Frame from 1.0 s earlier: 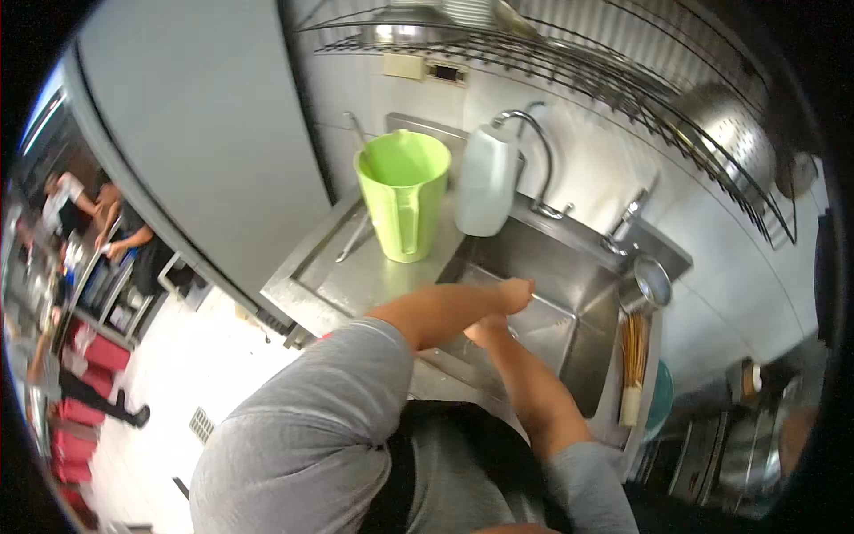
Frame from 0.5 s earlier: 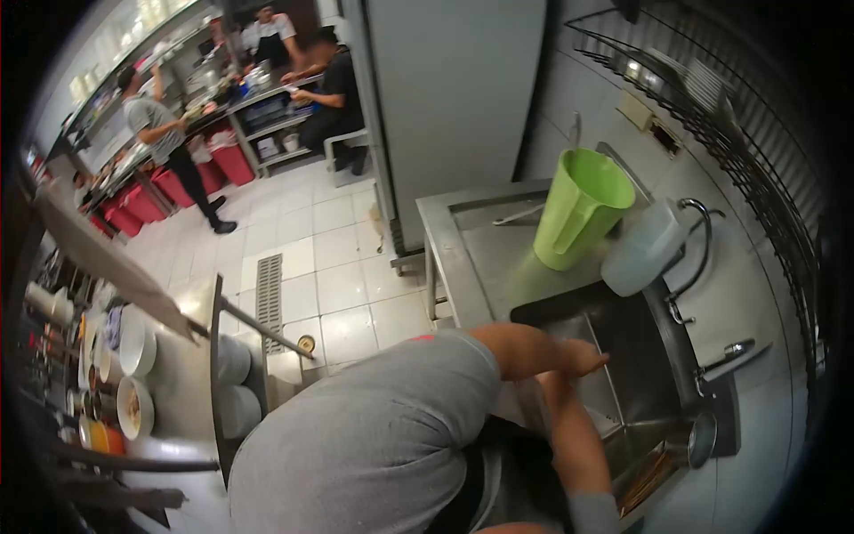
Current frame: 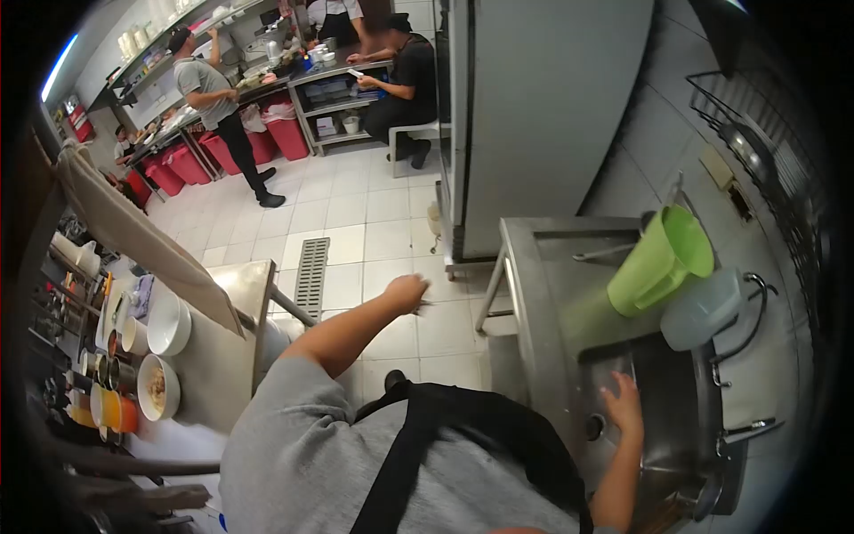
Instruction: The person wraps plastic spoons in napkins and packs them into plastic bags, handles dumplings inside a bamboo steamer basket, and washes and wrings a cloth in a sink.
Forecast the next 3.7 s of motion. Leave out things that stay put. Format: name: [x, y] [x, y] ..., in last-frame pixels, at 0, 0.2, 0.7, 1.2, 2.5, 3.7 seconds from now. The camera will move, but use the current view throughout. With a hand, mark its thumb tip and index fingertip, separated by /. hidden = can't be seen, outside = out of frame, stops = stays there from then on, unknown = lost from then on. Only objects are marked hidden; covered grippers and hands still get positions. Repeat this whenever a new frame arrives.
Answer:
beige cloth: [422, 299] [358, 313] [364, 190] [281, 144] [244, 110] [256, 98]
left hand: [422, 305]/[422, 295] [365, 298]/[359, 295] [358, 188]/[355, 190] [266, 135]/[282, 126] [247, 103]/[243, 99] [241, 104]/[245, 103]
right hand: [603, 393]/[613, 376] [531, 322]/[537, 307] [395, 192]/[398, 196] [297, 127]/[284, 133] [246, 117]/[242, 124] [248, 99]/[248, 101]

